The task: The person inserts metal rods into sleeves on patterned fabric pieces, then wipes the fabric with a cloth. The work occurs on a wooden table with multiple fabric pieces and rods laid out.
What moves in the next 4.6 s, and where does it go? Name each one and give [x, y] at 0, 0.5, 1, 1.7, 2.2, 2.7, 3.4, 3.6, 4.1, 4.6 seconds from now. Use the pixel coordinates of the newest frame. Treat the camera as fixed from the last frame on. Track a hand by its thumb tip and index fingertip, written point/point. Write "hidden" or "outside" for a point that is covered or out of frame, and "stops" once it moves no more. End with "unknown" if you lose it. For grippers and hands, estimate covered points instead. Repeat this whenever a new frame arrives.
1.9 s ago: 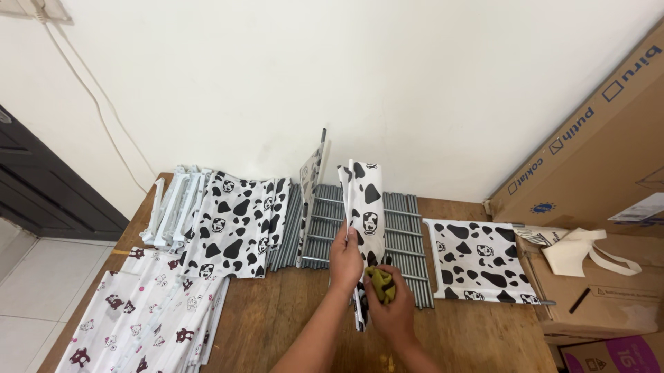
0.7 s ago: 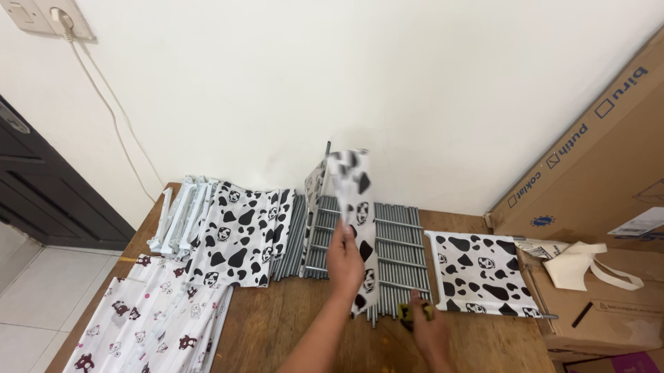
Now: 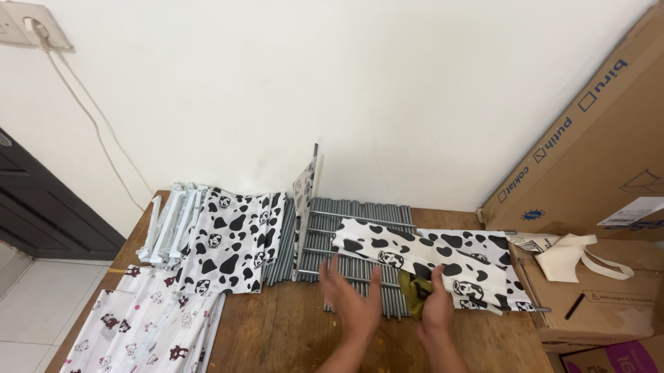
folded cow-print fabric piece: [423, 263] [387, 255] [385, 285] [390, 307] [382, 309] [375, 304] [383, 312] [381, 310] [376, 309] [373, 309]
olive-green wiping cloth: [414, 292] [382, 321] [421, 244] [404, 233] [388, 245] [380, 268] [384, 250] [380, 255] [380, 249] [443, 228]
left hand: [377, 265]/[331, 257] [350, 232]/[357, 223] [370, 242]/[380, 239] [377, 244]/[383, 242] [368, 246]/[375, 244] [362, 244]/[370, 241] [365, 251]/[377, 254] [361, 249]/[371, 253] [360, 250]/[370, 253] [357, 251]/[364, 253]
right hand: [442, 266]/[418, 269] [402, 293]/[376, 294] [405, 245]/[409, 233] [387, 229]/[398, 223] [376, 248]/[383, 236] [367, 274]/[372, 255] [369, 251]/[381, 238] [365, 260]/[372, 241] [366, 252]/[379, 239] [429, 230]/[438, 228]

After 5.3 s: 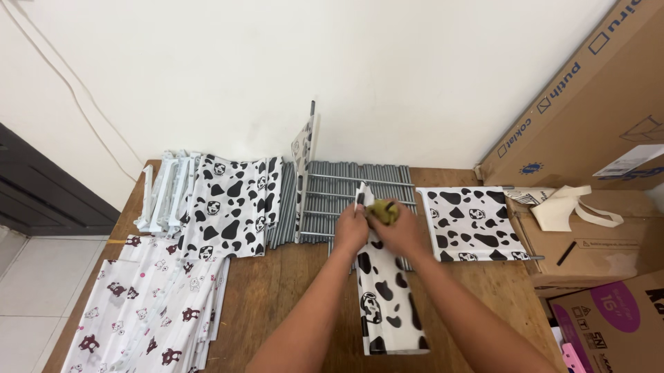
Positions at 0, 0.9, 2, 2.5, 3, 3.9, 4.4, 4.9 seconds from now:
folded cow-print fabric piece: [384, 265] [364, 251] [372, 243] [362, 209] [378, 202] [349, 200] [368, 217] [382, 231]
olive-green wiping cloth: [385, 211] [397, 256] [427, 225] [371, 228] [378, 226] [360, 291] [405, 249] [406, 236]
left hand: [360, 205]/[365, 208] [344, 194]/[342, 191] [357, 227]/[359, 222] [346, 205]/[345, 198] [355, 203]/[357, 197] [330, 198]/[330, 192] [359, 211]/[359, 207] [371, 233]/[371, 229]
right hand: [372, 219]/[379, 209] [386, 262]/[392, 259] [436, 203]/[424, 220] [354, 234]/[362, 222] [360, 223]/[365, 220] [350, 294]/[356, 279] [393, 244]/[400, 244] [395, 227]/[398, 226]

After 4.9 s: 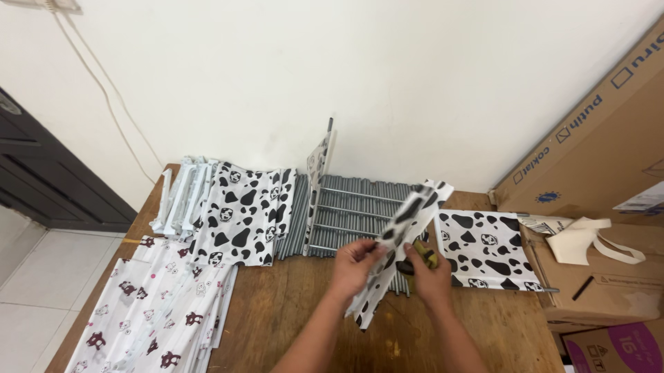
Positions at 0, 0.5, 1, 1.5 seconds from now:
folded cow-print fabric piece: [394, 252] [402, 276] [390, 272] [398, 265]
olive-green wiping cloth: [418, 258] [443, 281] [426, 274] [436, 269]
left hand: [383, 252]/[383, 248] [383, 245]/[400, 246] [395, 252]/[404, 258] [384, 243]/[383, 239]
right hand: [407, 248]/[410, 247] [434, 266]/[416, 260] [413, 266]/[409, 262] [440, 246]/[426, 252]

